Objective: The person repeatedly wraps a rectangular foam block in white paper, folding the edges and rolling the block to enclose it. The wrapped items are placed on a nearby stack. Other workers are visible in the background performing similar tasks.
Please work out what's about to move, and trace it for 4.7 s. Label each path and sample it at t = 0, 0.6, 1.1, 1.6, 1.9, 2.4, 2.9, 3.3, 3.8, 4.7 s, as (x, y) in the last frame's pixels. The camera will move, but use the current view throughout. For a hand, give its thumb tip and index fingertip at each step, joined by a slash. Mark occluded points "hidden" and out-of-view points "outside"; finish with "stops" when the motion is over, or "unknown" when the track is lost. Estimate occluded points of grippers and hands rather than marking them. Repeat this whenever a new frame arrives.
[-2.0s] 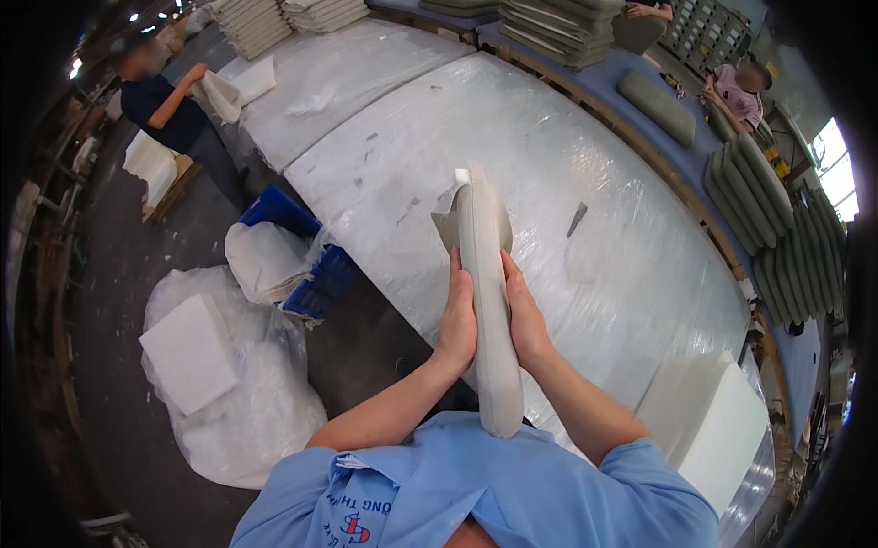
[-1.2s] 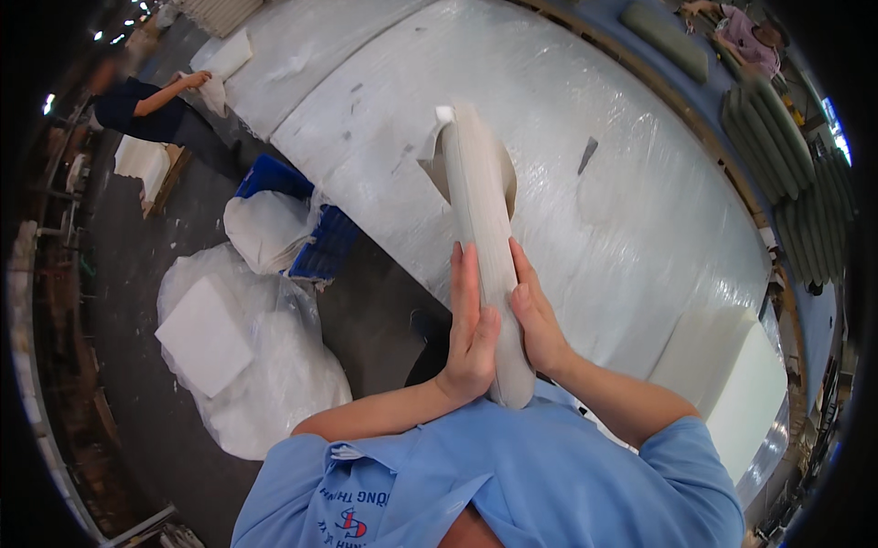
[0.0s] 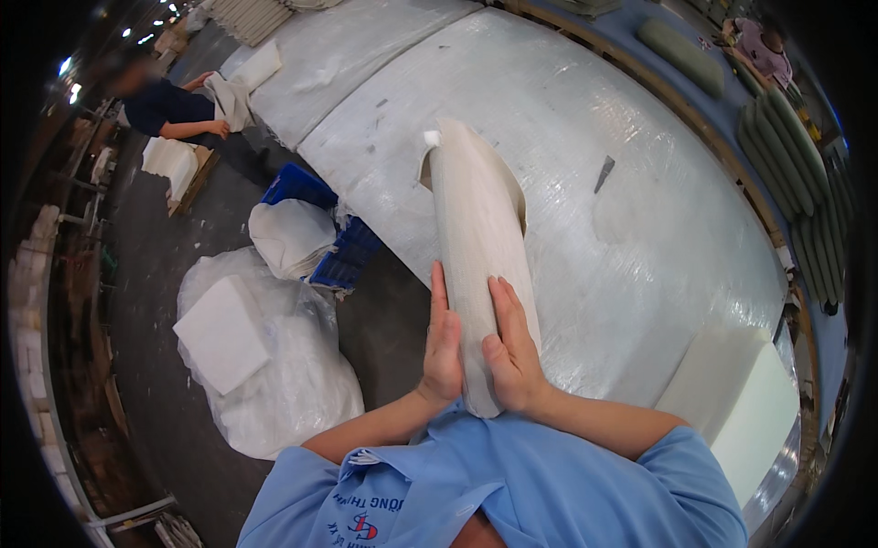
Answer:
foam cushion in beige fabric cover: (477, 266) (476, 257) (519, 253) (543, 252) (551, 250) (562, 237) (560, 243) (562, 239) (564, 256) (521, 243)
left hand: (458, 318)/(441, 268) (473, 254)/(444, 217) (531, 233)/(486, 186) (504, 154)/(504, 133) (512, 121)/(516, 133) (518, 133)/(524, 154) (514, 127)/(524, 146) (535, 124)/(545, 147) (559, 132)/(555, 153) (438, 129)/(440, 132)
right hand: (490, 337)/(498, 282) (500, 254)/(494, 221) (541, 114)/(534, 104) (551, 99)/(546, 117) (556, 97)/(562, 130) (545, 86)/(565, 121) (510, 95)/(541, 114) (521, 88)/(547, 115) (546, 91)/(555, 115) (569, 320)/(612, 302)

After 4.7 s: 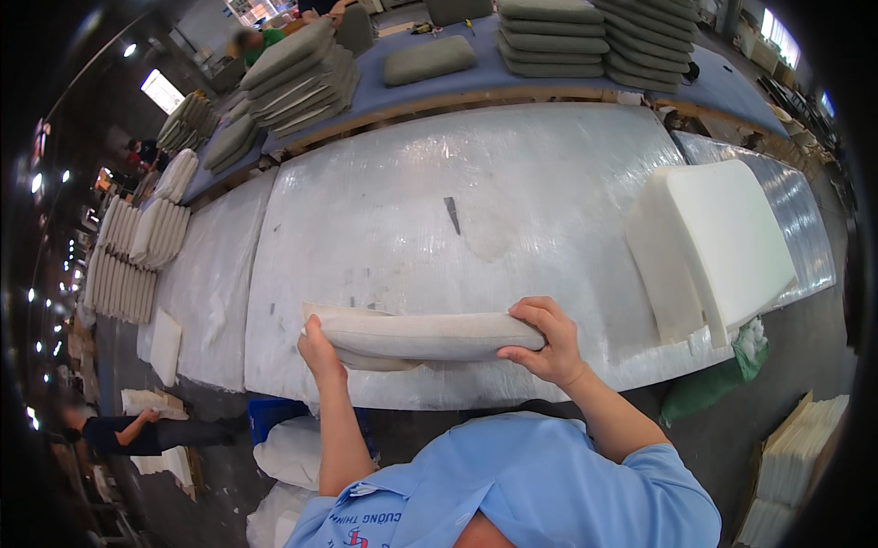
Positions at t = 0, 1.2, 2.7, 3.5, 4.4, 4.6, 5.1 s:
foam cushion in beige fabric cover: (425, 337) (424, 366) (457, 395) (437, 356) (428, 358) (381, 341) (345, 364)
left hand: (313, 313)/(318, 310) (478, 409)/(479, 379) (396, 409)/(410, 393) (486, 380)/(497, 338) (414, 383)/(434, 329) (369, 358)/(365, 315) (287, 356)/(298, 352)
right hand: (499, 353)/(514, 312) (505, 416)/(520, 397) (542, 391)/(529, 387) (496, 381)/(526, 338) (492, 378)/(504, 336) (415, 368)/(427, 317) (331, 395)/(314, 355)

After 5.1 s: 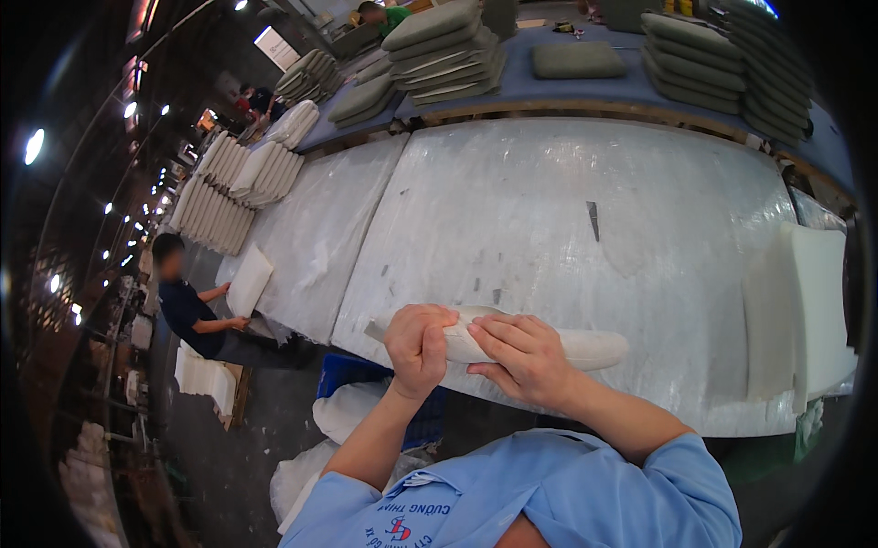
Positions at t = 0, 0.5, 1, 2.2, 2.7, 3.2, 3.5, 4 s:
foam cushion in beige fabric cover: (501, 345) (489, 342) (536, 348) (558, 416) (545, 420) (550, 419) stops
left hand: (437, 323)/(448, 322) (361, 315)/(385, 308) (401, 319)/(421, 327) (547, 348)/(543, 330) (550, 341)/(546, 346) (553, 342)/(548, 344) (557, 335)/(549, 340) (549, 345)/(535, 354)
right hand: (473, 374)/(471, 328) (562, 374)/(580, 332) (607, 359)/(634, 314) (589, 329)/(587, 328) (570, 343)/(568, 347) (575, 330)/(576, 332) (571, 323)/(574, 327) (560, 345)/(571, 349)

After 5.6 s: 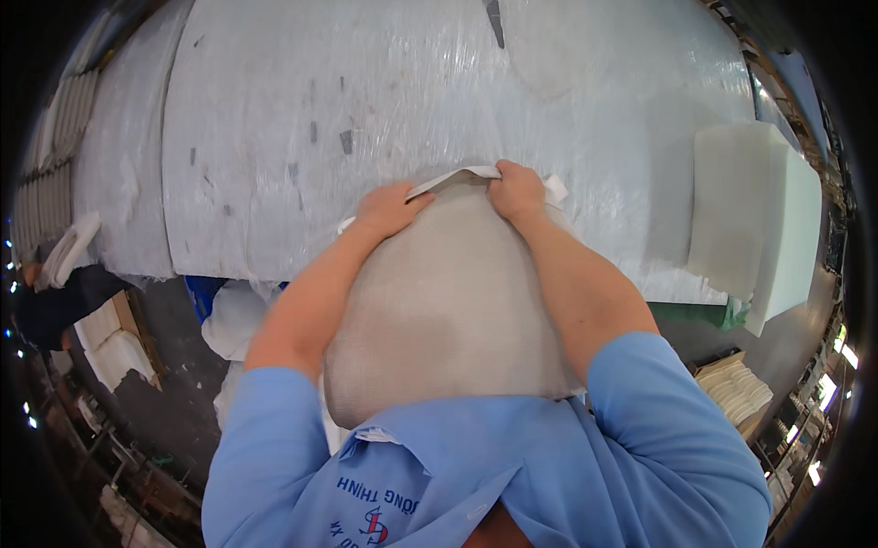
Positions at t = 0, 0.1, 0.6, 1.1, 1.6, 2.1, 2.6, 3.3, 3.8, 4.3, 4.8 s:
foam cushion in beige fabric cover: (453, 301) (448, 304) (460, 290) (469, 295) (464, 297) (446, 299) (448, 289) (447, 241) (505, 231) (537, 248) (533, 273)
left hand: (428, 194)/(411, 203) (421, 199)/(404, 205) (411, 187)/(404, 191) (408, 193)/(400, 197) (411, 196)/(404, 197) (393, 190)/(385, 198) (364, 182)/(352, 181) (338, 277)/(346, 207) (494, 254)/(462, 162) (553, 278)/(494, 168) (511, 384)/(487, 250)
right hand: (496, 181)/(497, 177) (496, 181)/(497, 178) (486, 179)/(493, 177) (503, 168)/(516, 180) (504, 167)/(516, 177) (508, 167)/(522, 179) (503, 165)/(517, 170) (554, 215)/(555, 200) (574, 210)/(540, 157) (562, 259)/(580, 161) (545, 360)/(559, 232)

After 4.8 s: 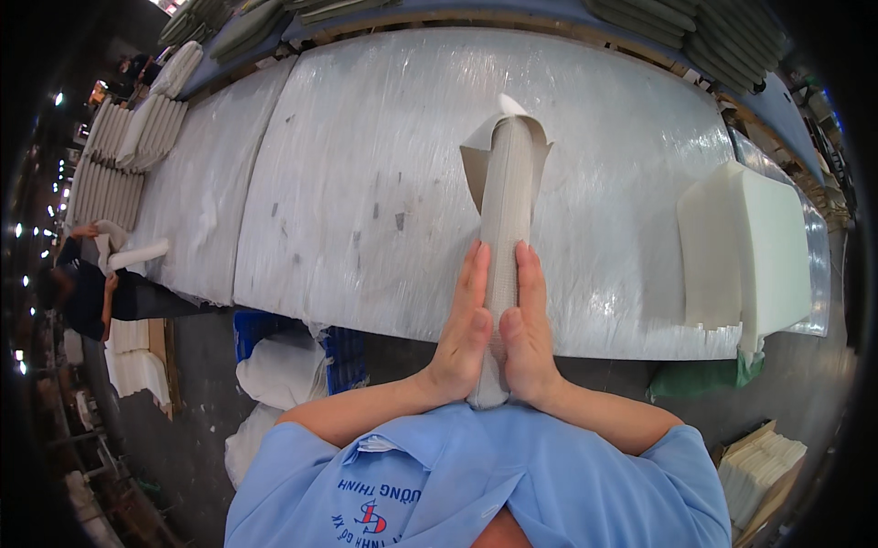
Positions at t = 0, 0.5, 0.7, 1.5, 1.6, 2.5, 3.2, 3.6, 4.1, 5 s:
foam cushion in beige fabric cover: (503, 253) (503, 262) (511, 260) (531, 261) (531, 259) (525, 249) (526, 239) (522, 232) (523, 231) (546, 229)
left hand: (490, 312)/(480, 246) (486, 336)/(485, 262) (499, 356)/(499, 276) (530, 366)/(521, 281) (514, 351)/(510, 270) (503, 235)/(503, 194) (507, 174)/(509, 150) (515, 145)/(504, 119) (519, 117)/(520, 109) (529, 101)/(535, 120)
right hand: (513, 304)/(526, 243) (510, 324)/(523, 257) (511, 346)/(530, 273) (539, 338)/(550, 273) (549, 330)/(550, 270) (540, 250)/(549, 207) (556, 207)/(553, 174) (555, 162)/(581, 141) (567, 109)/(560, 111) (587, 109)/(581, 130)

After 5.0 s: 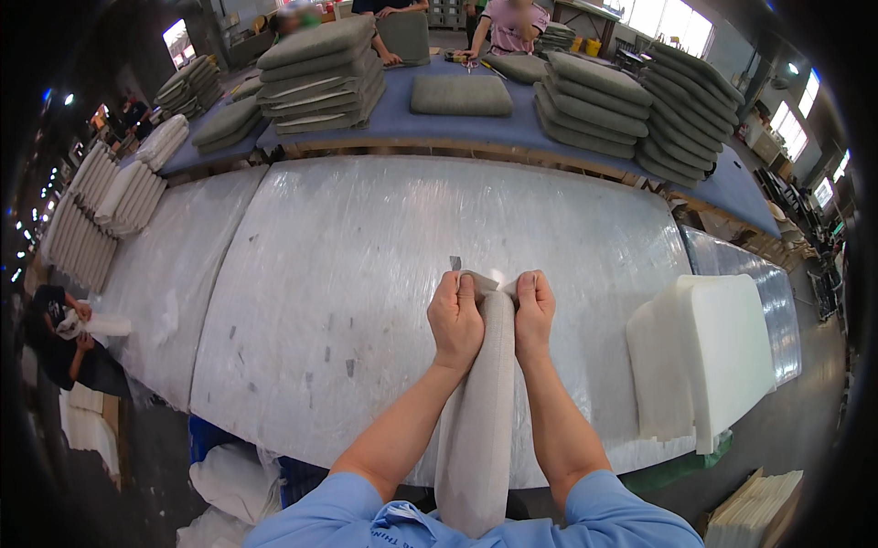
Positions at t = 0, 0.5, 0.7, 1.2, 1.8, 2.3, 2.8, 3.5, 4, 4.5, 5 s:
foam cushion in beige fabric cover: (480, 397) (477, 404) (468, 409) (475, 401) (478, 400) (476, 397) (479, 396) (472, 402) (461, 407) (464, 411) (442, 390)
left hand: (466, 273)/(472, 289) (453, 278)/(465, 298) (449, 277)/(463, 295) (475, 285)/(486, 302) (472, 292)/(475, 284) (473, 286)/(475, 286) (475, 272)/(478, 291) (477, 268)/(478, 281) (471, 265)/(459, 273) (473, 259)/(471, 275) (422, 247)/(429, 261)
right hand: (525, 271)/(518, 293) (497, 266)/(511, 297) (484, 259)/(496, 291) (480, 253)/(498, 280) (490, 244)/(496, 270) (495, 278)/(489, 277) (500, 261)/(499, 268) (471, 257)/(473, 264) (504, 375)/(494, 373) (444, 382)/(447, 374) (461, 366)/(452, 327)

